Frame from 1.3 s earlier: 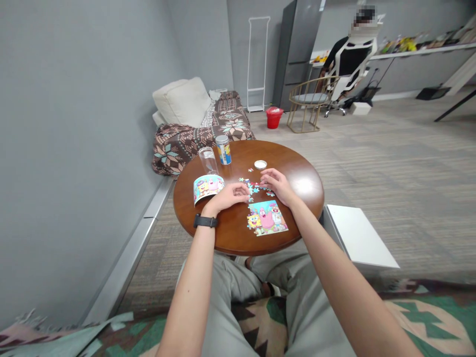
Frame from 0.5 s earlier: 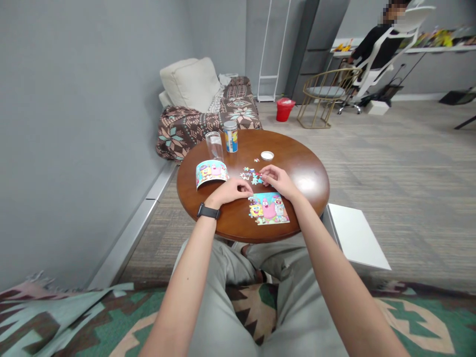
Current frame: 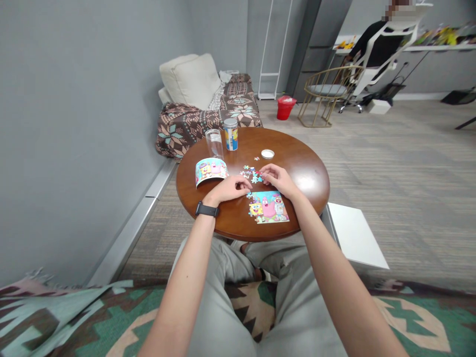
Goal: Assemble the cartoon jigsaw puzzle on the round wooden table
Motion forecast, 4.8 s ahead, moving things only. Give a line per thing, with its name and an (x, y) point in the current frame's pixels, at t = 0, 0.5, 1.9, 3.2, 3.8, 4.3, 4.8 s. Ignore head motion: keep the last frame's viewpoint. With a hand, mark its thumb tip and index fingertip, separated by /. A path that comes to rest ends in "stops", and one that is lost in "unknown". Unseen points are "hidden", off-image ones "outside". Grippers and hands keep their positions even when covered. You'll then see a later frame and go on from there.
left hand: (250, 193)/(252, 192) (253, 198)/(252, 194) (254, 195)/(251, 191) (245, 182)/(252, 178) (242, 181)/(248, 178) (244, 181)/(251, 177) (248, 180)/(252, 177)
right hand: (259, 175)/(260, 173) (259, 176)/(260, 174) (260, 175)/(261, 174) (286, 185)/(282, 178) (285, 182)/(280, 177) (275, 183)/(276, 184) (284, 180)/(283, 182)

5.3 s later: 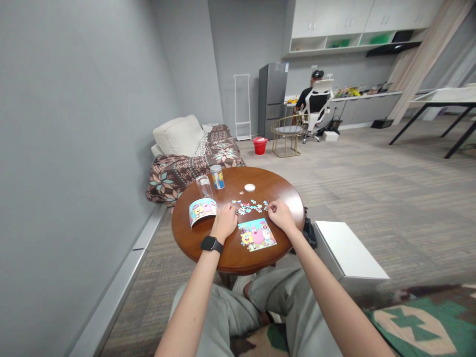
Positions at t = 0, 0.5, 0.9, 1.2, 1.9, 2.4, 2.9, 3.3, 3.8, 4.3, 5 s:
small multicolored jigsaw piece: hidden hidden hidden hidden (238, 211) (237, 209) (239, 210) (238, 212) (240, 226) stops
left hand: (234, 214)/(238, 212) (234, 213)/(237, 210) (235, 212)/(239, 211) (233, 213)/(238, 211) (235, 213)/(238, 212) (236, 211)/(238, 214) (238, 210)/(240, 213) (237, 211)/(241, 211) (242, 225)/(241, 224) (242, 231)/(243, 229) (239, 232)/(240, 231)
right hand: (270, 209)/(267, 211) (271, 207)/(267, 210) (271, 207)/(267, 209) (271, 207)/(267, 209) (271, 207)/(267, 209) (271, 207)/(268, 209) (271, 207)/(267, 209) (271, 207)/(267, 209) (271, 208)/(267, 209) (258, 212)/(254, 213) (245, 227)/(242, 227)

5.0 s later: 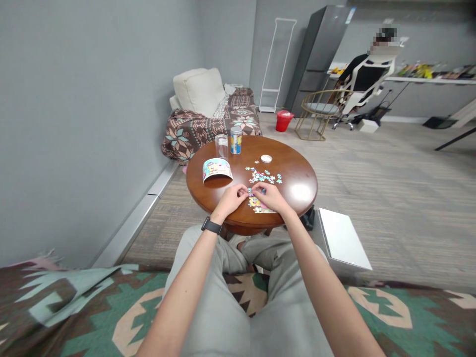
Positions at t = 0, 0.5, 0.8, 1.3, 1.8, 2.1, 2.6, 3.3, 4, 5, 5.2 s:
left hand: (248, 195)/(249, 195) (248, 195)/(250, 195) (248, 196)/(250, 195) (247, 195)/(250, 197) (248, 195)/(251, 196) (249, 196)/(252, 198) (248, 195)/(250, 192) (257, 205)/(260, 196) (260, 212)/(266, 203) (258, 213)/(262, 197) (260, 213)/(262, 200)
right hand: (254, 192)/(251, 192) (255, 193)/(253, 193) (254, 193)/(253, 193) (254, 194)/(253, 194) (256, 193)/(254, 193) (255, 193)/(253, 194) (260, 188)/(256, 186) (274, 180)/(271, 177) (280, 190)/(274, 189) stops

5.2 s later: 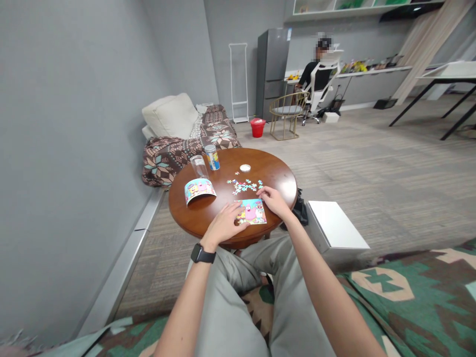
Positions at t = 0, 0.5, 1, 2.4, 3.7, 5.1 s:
left hand: (248, 223)/(248, 210) (248, 223)/(246, 205) (248, 221)/(240, 202) stops

